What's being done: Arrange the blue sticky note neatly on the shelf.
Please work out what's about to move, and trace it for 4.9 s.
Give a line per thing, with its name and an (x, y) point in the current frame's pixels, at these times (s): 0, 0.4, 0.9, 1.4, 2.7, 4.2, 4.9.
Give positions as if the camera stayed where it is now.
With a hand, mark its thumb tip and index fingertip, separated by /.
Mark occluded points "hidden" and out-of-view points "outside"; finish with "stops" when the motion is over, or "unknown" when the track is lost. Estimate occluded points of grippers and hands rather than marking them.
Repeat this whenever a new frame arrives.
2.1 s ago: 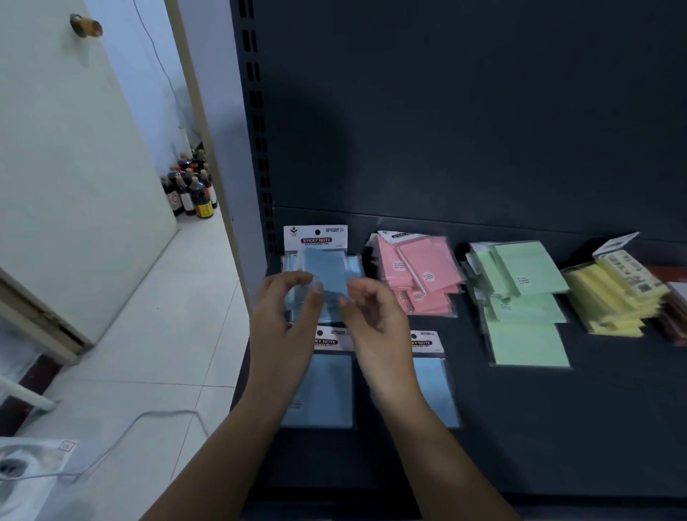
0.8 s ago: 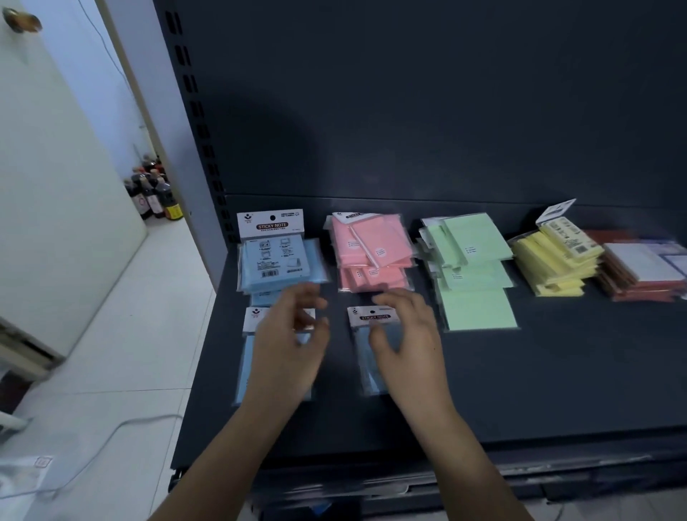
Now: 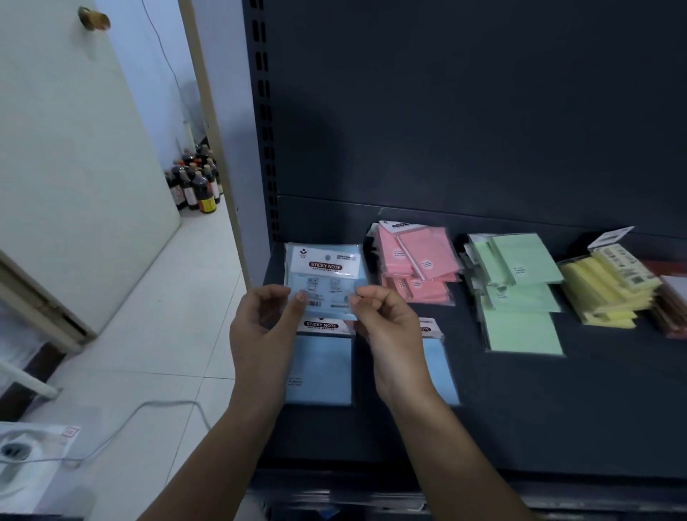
square blue sticky note pack: (324, 286) (323, 293) (336, 358) (314, 372) (336, 377) stops
wide blue sticky note pack: hidden (326, 272) (326, 272) (326, 272) (391, 330) (529, 390) (529, 390)
wide blue sticky note pack: hidden hidden hidden hidden (320, 270) (328, 268) (401, 342)
left hand: (301, 291)/(291, 291) (320, 318)/(311, 286) (333, 360)/(325, 329) (298, 347)/(284, 317) (361, 335)/(364, 285) (308, 289)/(294, 266) (368, 330)/(375, 287)
right hand: (346, 300)/(352, 292) (335, 321)/(341, 300) (345, 330)/(349, 308) (334, 335)/(344, 288) (416, 318)/(425, 294) (351, 295)/(349, 273) (431, 315)/(430, 295)

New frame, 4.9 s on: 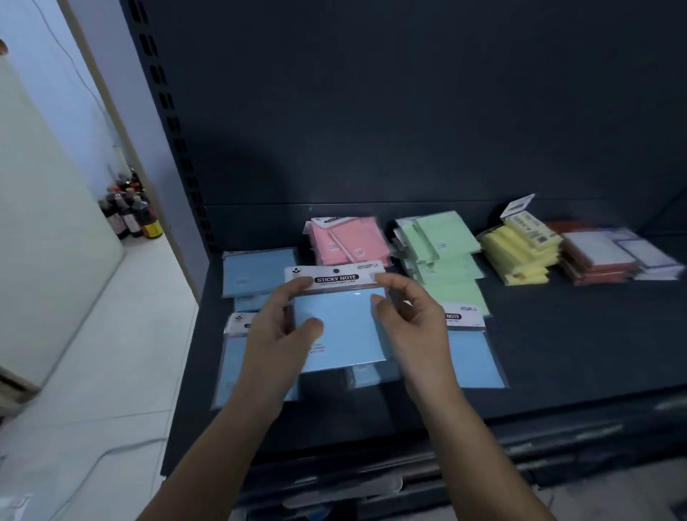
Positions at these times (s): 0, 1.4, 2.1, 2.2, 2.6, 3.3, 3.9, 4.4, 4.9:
wide blue sticky note pack: (340, 322) (462, 347) (462, 347) (462, 347) hidden hidden hidden hidden hidden
wide blue sticky note pack: (259, 272) (276, 268) (330, 308) (362, 313) (467, 339) (477, 352) stops
narrow blue sticky note pack: hidden hidden (275, 280) (275, 280) (275, 280) (275, 280) (279, 283) (336, 322) (376, 353)
left hand: (317, 319)/(318, 277) (269, 298)/(251, 280) (300, 310)/(300, 275) (338, 312)/(336, 285) (448, 343)/(445, 302) (368, 301)/(371, 282) (277, 302)/(269, 278) (332, 321)/(328, 290) (369, 340)/(367, 309)
right hand: (375, 297)/(370, 278) (308, 286)/(293, 270) (362, 287)/(362, 272) (395, 295)/(395, 276) (498, 325)/(496, 303) (431, 310)/(413, 302) (289, 295)/(288, 275) (349, 304)/(348, 286) (383, 330)/(389, 308)

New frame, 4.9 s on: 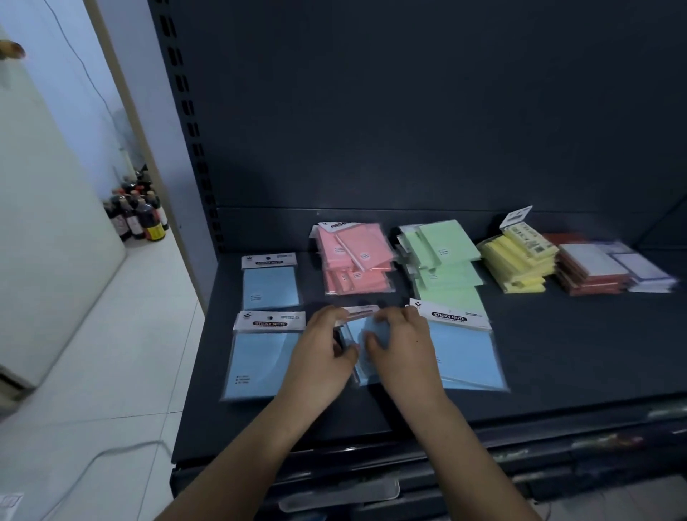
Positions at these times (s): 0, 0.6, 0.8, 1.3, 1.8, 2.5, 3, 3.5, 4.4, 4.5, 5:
wide blue sticky note pack: (462, 349) (462, 349) (462, 349) (462, 349) (462, 349) (445, 340) (484, 329) (497, 328) (274, 241) (261, 238) (258, 230)
narrow blue sticky note pack: (363, 344) (374, 334) stops
square blue sticky note pack: (269, 284) (267, 281) (258, 271) (257, 330) (255, 361) stops
left hand: (356, 337)/(354, 306) (258, 302)/(250, 280) (245, 262)/(242, 260) (230, 310)/(227, 312) (280, 342)/(282, 336) (444, 334)/(420, 308) (472, 327)/(441, 286) (476, 342)/(466, 296) (258, 251)/(237, 220) (245, 248)/(224, 222) (251, 251)/(230, 226)
right hand: (369, 327)/(376, 306) (282, 296)/(283, 273) (278, 272)/(283, 261) (276, 315)/(280, 305) (322, 322)/(319, 317) (466, 335)/(477, 334) (496, 330)/(518, 308) (494, 344)/(525, 313) (299, 252)/(304, 215) (284, 252)/(290, 215) (280, 252)/(296, 221)

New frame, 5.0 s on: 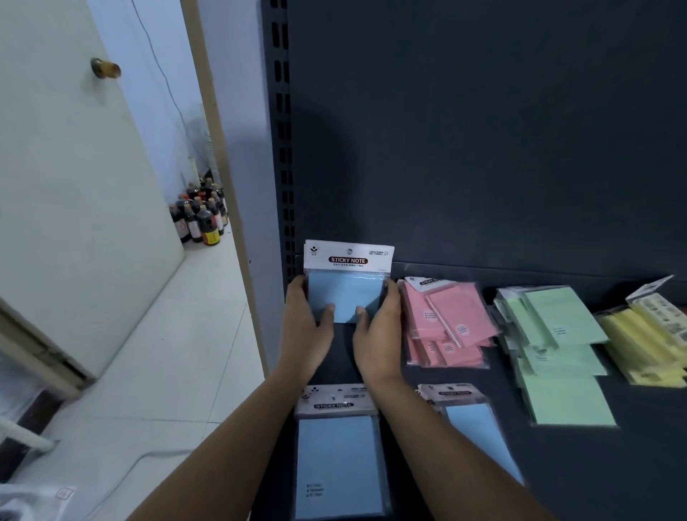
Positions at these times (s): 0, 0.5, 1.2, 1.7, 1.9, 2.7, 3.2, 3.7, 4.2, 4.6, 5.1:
wide blue sticky note pack: (346, 287) (350, 253) stops
narrow blue sticky note pack: (479, 432) (479, 432) (479, 432) (479, 432) (479, 432) (479, 432) (479, 432) (459, 436) (411, 395) (358, 345) (346, 322)
square blue sticky note pack: (339, 459) (339, 459) (343, 463) (356, 387) (355, 359) (346, 304) (354, 322) (354, 322) (354, 322) (354, 322) hidden
left hand: (330, 302)/(310, 272) (301, 324)/(297, 303) (332, 423)/(305, 395) (334, 403)/(321, 339) (330, 374)/(320, 317) (329, 324)/(310, 289) (365, 383)/(370, 369) (455, 438)/(445, 423) (397, 426)/(406, 380) (347, 379)/(338, 332) (330, 347)/(315, 311)
right hand: (361, 306)/(382, 273) (368, 353)/(382, 307) (361, 434)/(367, 422) (369, 388)/(384, 342) (368, 374)/(385, 321) (361, 324)/(382, 283) (425, 386)/(414, 357) (472, 433)/(483, 453) (418, 429)/(417, 399) (367, 381)/(368, 339) (351, 349)/(365, 316)

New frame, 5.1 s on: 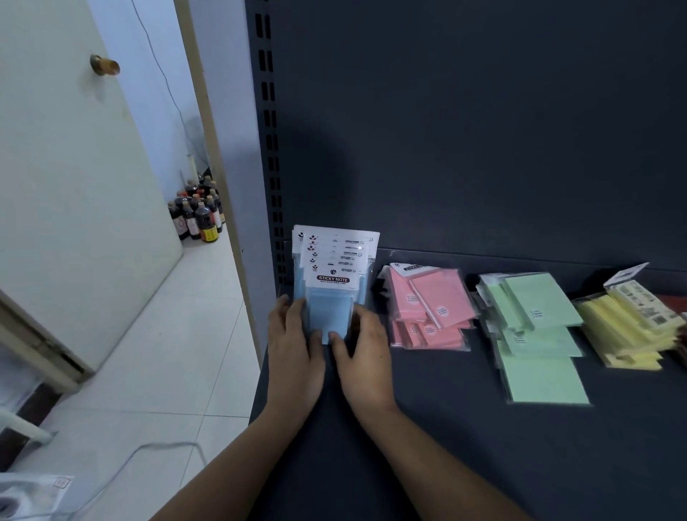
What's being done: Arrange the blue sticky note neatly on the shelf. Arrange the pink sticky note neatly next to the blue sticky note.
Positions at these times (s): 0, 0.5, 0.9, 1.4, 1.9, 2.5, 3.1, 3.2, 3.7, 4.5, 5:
narrow pink sticky note pack: (443, 298) (443, 298) (443, 298) (439, 305) (345, 420) (306, 425) stops
wide pink sticky note pack: hidden hidden hidden (433, 294) (433, 294) (433, 294) (429, 298) (434, 303) (419, 407) (415, 467) (415, 467)
wide pink sticky note pack: hidden hidden hidden hidden hidden hidden hidden hidden (430, 300) (420, 305) (424, 342)
left hand: (314, 330)/(300, 296) (316, 328)/(299, 292) (351, 341)/(354, 320) (447, 336)/(429, 312) (335, 403)/(334, 378) (340, 393)/(339, 362) (427, 333)/(429, 296) (420, 325)/(421, 301) (379, 386)/(382, 351) (422, 350)/(415, 307) (393, 338)/(382, 338)
right hand: (334, 331)/(348, 301) (331, 327)/(358, 287) (394, 339)/(378, 317) (460, 343)/(452, 327) (353, 414)/(366, 386) (399, 368)/(392, 344) (464, 333)/(460, 308) (473, 327)/(470, 315) (454, 384)/(462, 376) (453, 346)/(455, 323) (469, 345)/(473, 347)

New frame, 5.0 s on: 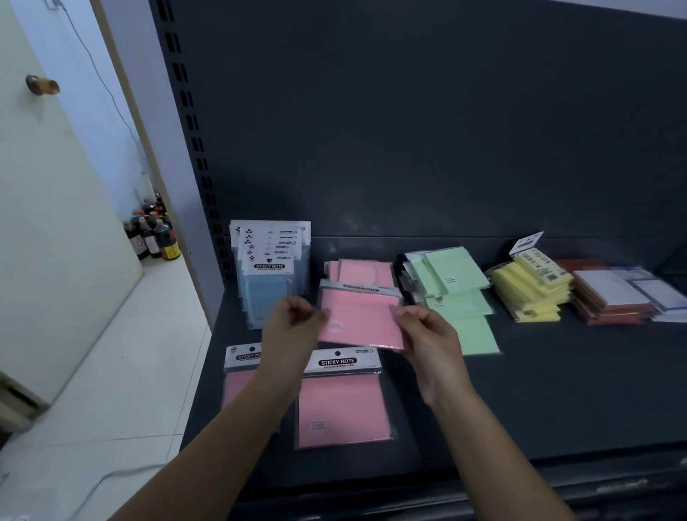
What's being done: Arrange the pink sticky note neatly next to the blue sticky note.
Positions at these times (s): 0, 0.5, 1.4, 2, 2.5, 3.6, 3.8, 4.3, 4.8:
wide pink sticky note pack: (361, 316) (436, 402) (343, 396) (345, 408) stops
narrow pink sticky note pack: (357, 272) (357, 272) (357, 272) (356, 283) (349, 313) (231, 393) stops
wide pink sticky note pack: (382, 274) (382, 274) (382, 274) (382, 274) (382, 274) (382, 274) (353, 282) (369, 294) (347, 359)
left hand: (326, 312)/(315, 311) (416, 414)/(414, 367) (308, 373)/(315, 356) (351, 312)/(350, 285) (332, 309)/(324, 311) (269, 328)/(260, 299) (325, 313)/(312, 284) (333, 280)/(325, 298) (312, 333)/(311, 321)
right hand: (393, 311)/(396, 312) (449, 379)/(456, 363) (360, 373)/(365, 354) (373, 307)/(370, 286) (357, 306)/(369, 298) (316, 314)/(310, 296) (367, 299)/(371, 279) (399, 288)/(405, 298) (359, 342)/(365, 323)

